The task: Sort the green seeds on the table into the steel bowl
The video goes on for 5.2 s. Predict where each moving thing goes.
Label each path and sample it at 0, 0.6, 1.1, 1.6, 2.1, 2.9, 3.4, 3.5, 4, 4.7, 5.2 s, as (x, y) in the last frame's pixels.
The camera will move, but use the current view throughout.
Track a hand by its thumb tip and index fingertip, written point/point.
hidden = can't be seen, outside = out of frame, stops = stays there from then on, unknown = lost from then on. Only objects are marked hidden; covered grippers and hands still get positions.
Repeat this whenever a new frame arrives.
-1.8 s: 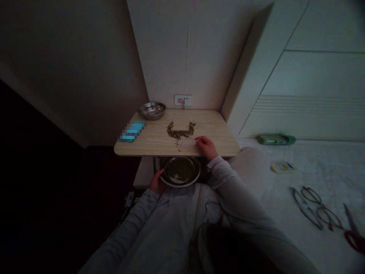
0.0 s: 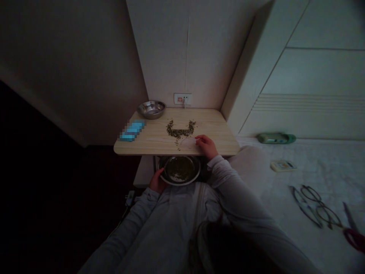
steel bowl with green seeds: (180, 169) (180, 169) (180, 169) (180, 169) (180, 170) (180, 170) (180, 170) (180, 170) (179, 175) (177, 174) (172, 173)
left hand: (164, 169)/(168, 166) (164, 168)/(168, 166) (164, 168)/(167, 166) (165, 168)/(168, 166) (165, 169)/(168, 165) (164, 169)/(167, 165) (164, 169)/(167, 165) (165, 169)/(167, 165) (164, 177)/(165, 173) (163, 179)/(165, 173) (157, 178)/(157, 175)

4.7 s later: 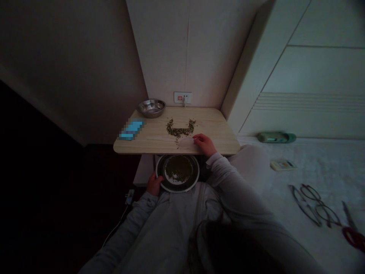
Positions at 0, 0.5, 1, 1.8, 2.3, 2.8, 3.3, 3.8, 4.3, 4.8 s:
translucent plastic scraper card: (186, 142) (186, 142) (185, 143) (186, 142) (185, 142) (185, 143) (187, 140) (181, 147) (190, 144) (196, 139)
left hand: (163, 178)/(164, 172) (157, 177)/(157, 174) (162, 177)/(162, 169) stops
right hand: (195, 140)/(193, 139) (194, 140)/(192, 139) (194, 141)/(191, 140) (194, 140)/(192, 138) (193, 141)/(191, 140) (193, 142)/(191, 141) (195, 139)/(194, 137) (189, 145)/(187, 143) (197, 145)/(196, 143) (204, 138)/(203, 137)

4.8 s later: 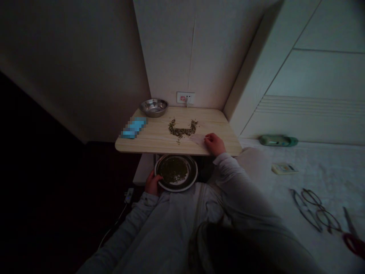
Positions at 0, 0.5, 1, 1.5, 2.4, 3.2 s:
translucent plastic scraper card: (197, 139) (203, 136) (188, 139) (187, 142) (187, 142) (182, 141)
right hand: (205, 139)/(205, 138) (208, 133)/(208, 133) (196, 138)/(194, 137) (196, 139)/(194, 138) (196, 139)/(194, 138) (190, 140)/(187, 138)

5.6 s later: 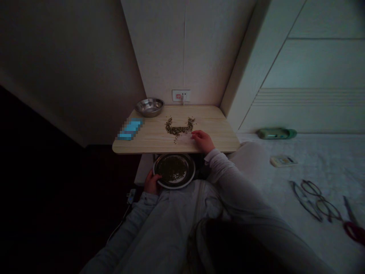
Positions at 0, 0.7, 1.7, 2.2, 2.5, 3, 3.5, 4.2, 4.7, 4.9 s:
translucent plastic scraper card: (185, 138) (183, 141) (182, 141) (184, 140) (183, 140) (181, 143) (181, 143) (181, 143) (182, 144) (175, 147)
right hand: (193, 136)/(191, 134) (191, 138)/(189, 137) (190, 139)/(189, 138) (191, 138)/(190, 137) (191, 137)/(190, 137) (189, 139)/(188, 138) (189, 140)/(188, 138) (189, 140)/(188, 139) (187, 148)/(186, 145) (181, 153)/(178, 150)

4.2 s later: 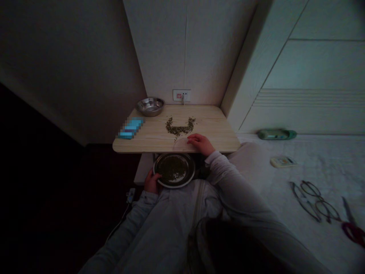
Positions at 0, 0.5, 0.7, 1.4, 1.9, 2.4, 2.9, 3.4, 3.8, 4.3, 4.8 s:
translucent plastic scraper card: (181, 143) (182, 144) (176, 147) (189, 142) (199, 135) (199, 123) (188, 124) (181, 129) (177, 130) (177, 135) (180, 137)
right hand: (189, 140)/(188, 139) (188, 148)/(186, 145) (182, 152)/(178, 149) (195, 145)/(192, 144) (207, 137)/(204, 135) (206, 125)/(204, 126) (194, 126)/(194, 123) (188, 129)/(185, 127) (186, 130)/(183, 129) (186, 136)/(182, 135) (191, 137)/(187, 135)

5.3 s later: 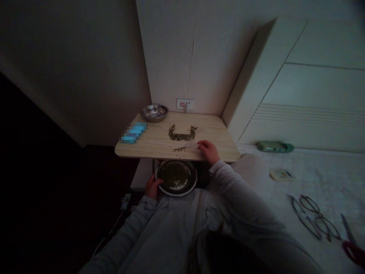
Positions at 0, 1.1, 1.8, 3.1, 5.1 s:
translucent plastic scraper card: (192, 145) (181, 144) stops
right hand: (200, 146)/(197, 145) (190, 144)/(186, 142) stops

